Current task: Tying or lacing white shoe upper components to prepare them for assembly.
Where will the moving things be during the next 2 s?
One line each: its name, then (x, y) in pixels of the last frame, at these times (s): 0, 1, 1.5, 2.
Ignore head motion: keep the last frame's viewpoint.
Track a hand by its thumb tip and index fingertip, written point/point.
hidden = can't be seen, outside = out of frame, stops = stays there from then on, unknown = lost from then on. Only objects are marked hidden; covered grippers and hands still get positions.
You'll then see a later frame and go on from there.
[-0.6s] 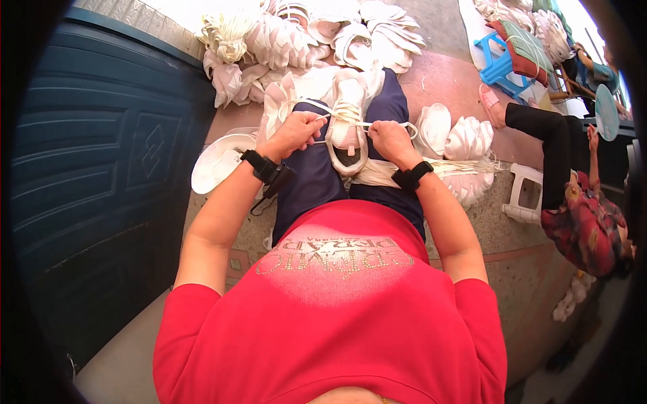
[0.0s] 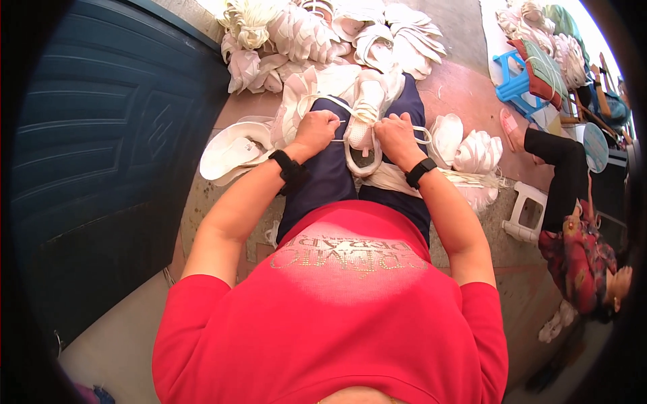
left hand: (339, 121)/(338, 120) (354, 129)/(342, 122) (356, 112)/(353, 107) (347, 118)/(344, 117)

